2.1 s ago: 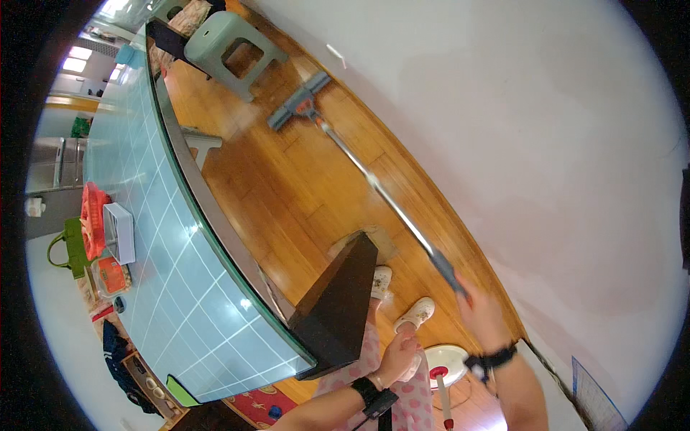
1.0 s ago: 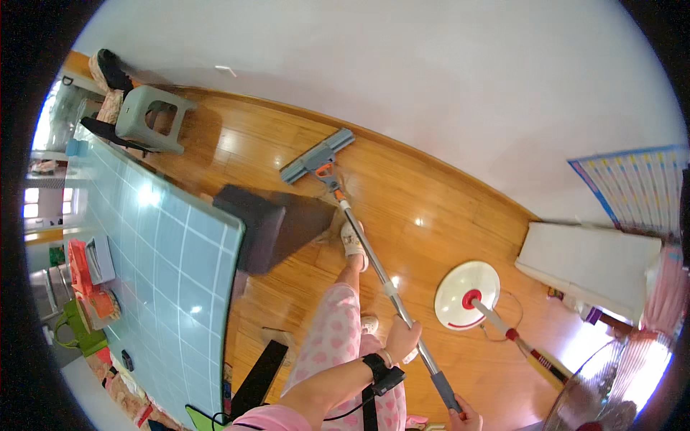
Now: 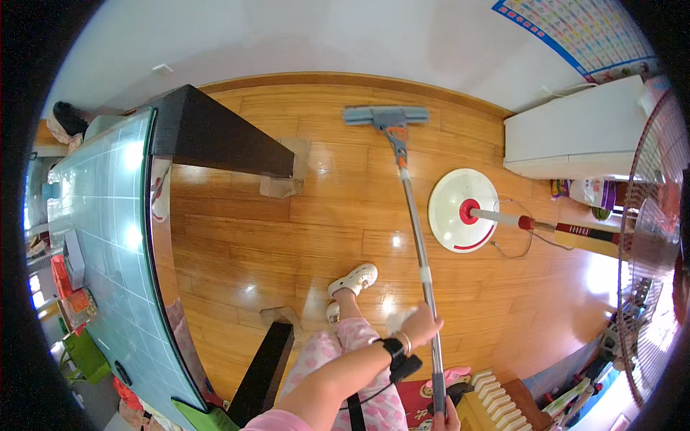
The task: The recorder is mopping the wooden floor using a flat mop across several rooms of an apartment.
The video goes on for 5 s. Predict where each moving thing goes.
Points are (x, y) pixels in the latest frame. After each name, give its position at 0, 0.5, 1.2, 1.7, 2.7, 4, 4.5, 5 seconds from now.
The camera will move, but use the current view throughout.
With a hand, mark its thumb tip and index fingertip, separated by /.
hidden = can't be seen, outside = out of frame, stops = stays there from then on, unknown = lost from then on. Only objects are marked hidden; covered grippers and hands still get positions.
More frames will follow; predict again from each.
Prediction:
flat mop with grey head and metal pole: (422, 253) (462, 262) (482, 274) (448, 306) (424, 350) (472, 333) (513, 299) (545, 299)
white cloth wipe: (403, 321) (430, 322) (431, 352) (432, 372) hidden (493, 348) (526, 313) (600, 290)
left hand: (440, 317)/(426, 314) (471, 316)/(460, 309) (492, 326)/(482, 320) (464, 363)/(454, 356) (478, 396)/(473, 395) (513, 339)/(511, 338) (533, 290)/(522, 288) (587, 280)/(587, 282)
right hand: (439, 413)/(445, 399) (452, 401)/(460, 387) (484, 401)/(490, 388) outside/(464, 420) outside (569, 403)/(569, 389) (602, 327)/(599, 315) (649, 293)/(645, 284)

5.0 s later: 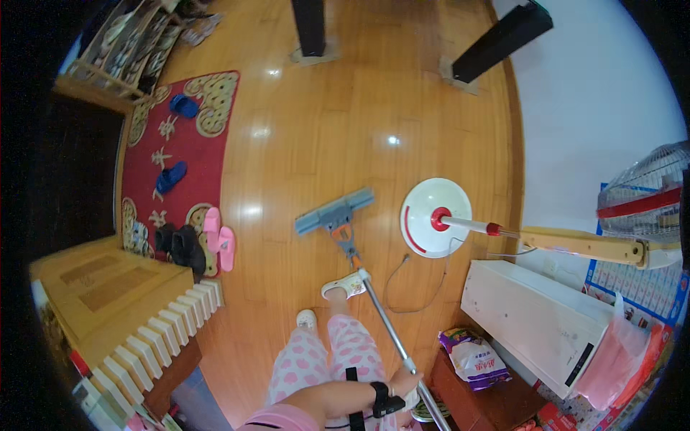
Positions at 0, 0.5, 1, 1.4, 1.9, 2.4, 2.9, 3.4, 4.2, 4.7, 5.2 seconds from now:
flat mop with grey head and metal pole: (384, 317) (299, 248) (317, 327) (299, 314) (367, 403) (362, 388) (354, 374) (369, 383) (345, 403) (305, 391) (366, 417)
white cloth wipe: (411, 400) (313, 300) (355, 400) (322, 355) outside outside hidden hidden outside (334, 414) (349, 420)
left hand: (421, 370)/(413, 375) (323, 272)/(321, 279) (360, 371)/(355, 373) (327, 330)/(326, 335) outside (381, 421)/(375, 423) (367, 398)/(360, 396) (386, 422)/(379, 418) outside/(368, 427) (327, 398)/(328, 398) outside
right hand: outside (346, 369)/(352, 349) outside (366, 412)/(370, 398) outside outside outside outside outside outside outside

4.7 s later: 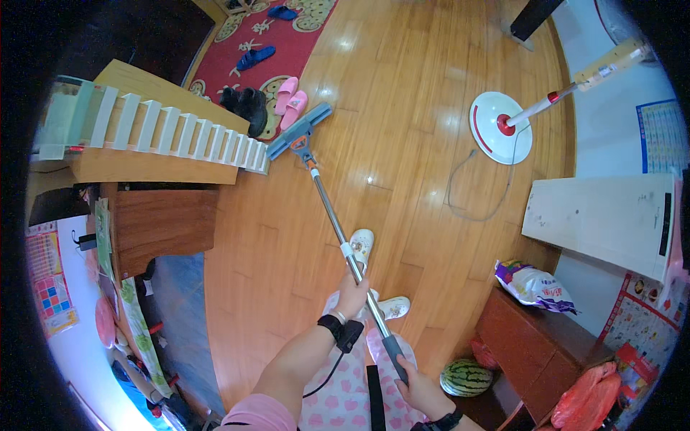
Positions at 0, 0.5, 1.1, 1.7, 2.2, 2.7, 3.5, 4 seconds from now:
flat mop with grey head and metal pole: (343, 241) (405, 334) (377, 270) (382, 304) (431, 272) (384, 40) (381, 126) (379, 22)
white cloth wipe: (365, 307) (384, 323) (406, 341) (415, 366) (383, 281) (341, 168) (384, 201) (367, 57)
left hand: (366, 273)/(365, 278) (442, 393)/(436, 382) (414, 307)/(409, 311) (425, 333)/(420, 341) (449, 329)/(439, 331) (357, 135)/(356, 143) (410, 173)/(404, 184) (397, 53)/(393, 59)
right hand: (397, 382)/(403, 358) outside (464, 415)/(468, 392) (483, 425)/(487, 406) outside (413, 119)/(421, 106) (424, 319)/(434, 308) (412, 64)/(421, 64)

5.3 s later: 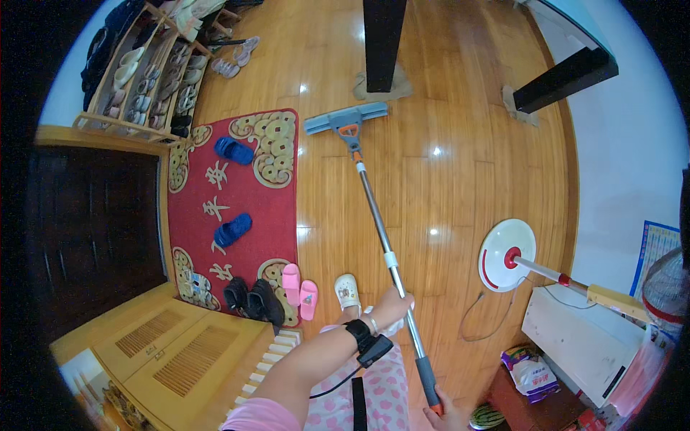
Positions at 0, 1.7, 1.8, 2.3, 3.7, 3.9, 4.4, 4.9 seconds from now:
flat mop with grey head and metal pole: (386, 246) (369, 206) (362, 202) (350, 166) (338, 129) (333, 130) (301, 183) (304, 215)
white cloth wipe: (392, 325) (406, 305) (397, 299) (369, 266) (369, 212) (376, 235) (320, 298) (325, 310)
left hand: (412, 293)/(407, 302) (417, 267)/(405, 273) (407, 256)/(396, 265) (386, 216)/(374, 233) (380, 164)/(378, 178) (391, 182)/(386, 194) (355, 277)/(352, 279) (362, 292)/(360, 294)
right hand: (426, 410)/(439, 389) (473, 390)/(480, 371) (464, 391)/(471, 372) (435, 386)/(453, 348) (439, 294)/(444, 244) (433, 302)/(437, 254) (368, 374)/(373, 332) (361, 364)/(369, 330)

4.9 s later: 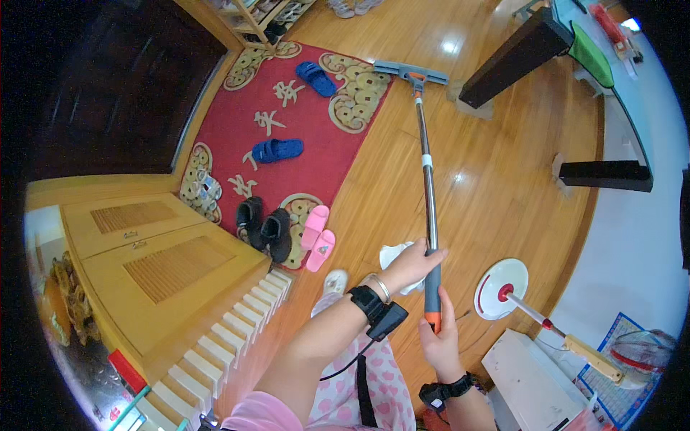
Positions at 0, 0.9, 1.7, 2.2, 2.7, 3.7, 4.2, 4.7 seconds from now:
flat mop with grey head and metal pole: (428, 167) (413, 185) (415, 192) (421, 181) (433, 94) (415, 47) (454, 108) outside
white cloth wipe: (395, 259) (398, 305) (392, 317) (398, 305) (420, 202) (429, 109) (433, 49) (434, 10)
left hand: (444, 252)/(432, 256) (427, 264)/(417, 267) (421, 279)/(410, 281) (428, 268)/(417, 271) (450, 161)/(438, 169) (447, 94)/(439, 97) (499, 179)/(475, 178) (461, 11)/(452, 17)
right hand: (423, 317)/(441, 287) (404, 328)/(424, 299) (402, 341)/(419, 314) (406, 321)/(421, 302) (435, 210)/(447, 195) (473, 147)/(479, 130) (524, 253)/(528, 243) (469, 20)/(477, 23)

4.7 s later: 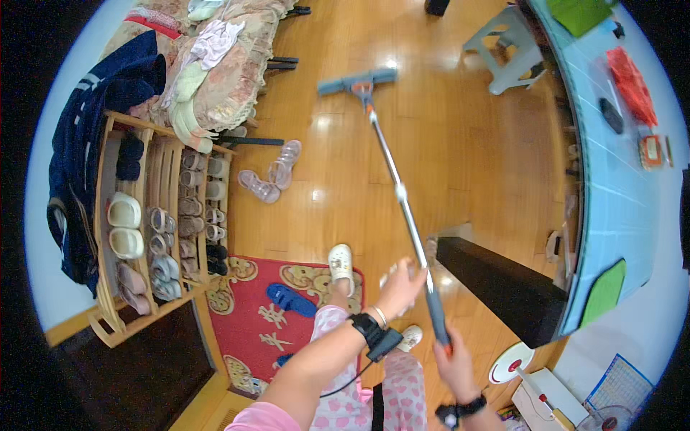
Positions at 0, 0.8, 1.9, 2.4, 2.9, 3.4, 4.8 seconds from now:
flat mop with grey head and metal pole: (401, 193) (360, 210) (395, 153) (363, 55) (332, 29) (376, 120) (376, 35)
white cloth wipe: (388, 281) (392, 322) (380, 226) (354, 134) (331, 61) hidden (375, 59)
left hand: (426, 268)/(415, 267) (400, 272)/(395, 270) (425, 209)/(412, 214) (381, 92)/(376, 94) (349, 50)/(344, 54) (397, 172)/(379, 180) (394, 52)/(384, 57)
right hand: (437, 342)/(450, 318) (442, 397)/(446, 375) (459, 342)/(469, 313) (393, 123)/(406, 109) (367, 78)/(377, 71) (385, 316)/(417, 291) (417, 68)/(429, 77)

